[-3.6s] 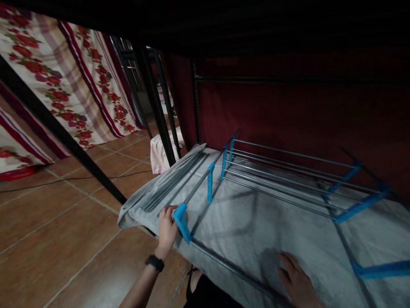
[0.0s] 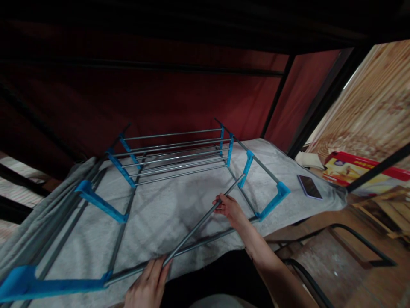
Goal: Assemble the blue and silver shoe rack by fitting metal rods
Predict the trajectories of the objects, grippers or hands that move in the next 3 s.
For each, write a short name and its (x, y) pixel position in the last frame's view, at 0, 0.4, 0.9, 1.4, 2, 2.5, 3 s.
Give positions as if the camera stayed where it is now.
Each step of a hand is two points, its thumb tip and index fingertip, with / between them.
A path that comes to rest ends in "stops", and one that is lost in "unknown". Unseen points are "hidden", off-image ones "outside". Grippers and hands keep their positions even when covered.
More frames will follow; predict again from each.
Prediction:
silver metal rod: (195, 228) (187, 214) (182, 198) (182, 191) (190, 182) (190, 177) (189, 177)
left hand: (157, 272)/(167, 262) (176, 229)/(174, 224) (171, 211)/(168, 208) (167, 203)/(165, 199) (164, 193)/(166, 188) (163, 189)/(166, 184) (162, 191)/(165, 183)
right hand: (220, 193)/(217, 199) (221, 177)/(219, 180) (218, 173)/(217, 174) (217, 171)/(216, 171) (217, 182)/(214, 179) (168, 171)/(163, 173) (102, 206)/(92, 205)

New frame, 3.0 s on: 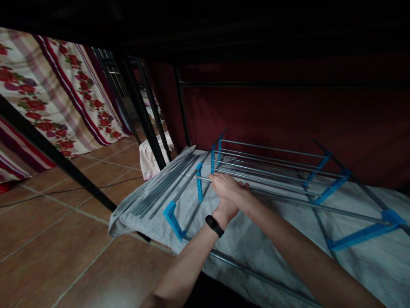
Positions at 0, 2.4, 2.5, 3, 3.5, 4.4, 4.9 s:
silver metal rod: (275, 196) (277, 194) (277, 193) (277, 193) (277, 192) (277, 192) (267, 187)
left hand: (241, 194)/(244, 187) (198, 178)/(204, 165) stops
right hand: (206, 183)/(202, 179) (209, 180)/(206, 177) (210, 179)/(206, 176) (211, 178)/(208, 176) (211, 178)/(209, 177) (209, 178)/(209, 179) (215, 182)/(212, 172)

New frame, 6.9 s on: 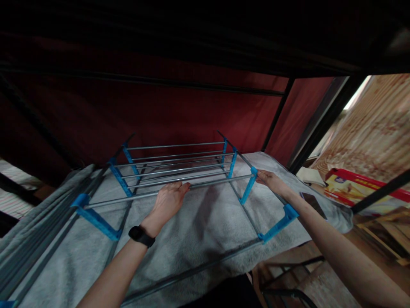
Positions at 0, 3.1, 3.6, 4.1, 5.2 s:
blue and silver shoe rack: (181, 193) (193, 188) (189, 189) (182, 191) (180, 192)
left hand: (186, 190)/(189, 186) (88, 193)/(94, 200) (93, 193)/(95, 202) (93, 188)/(96, 197) (93, 186)/(100, 193)

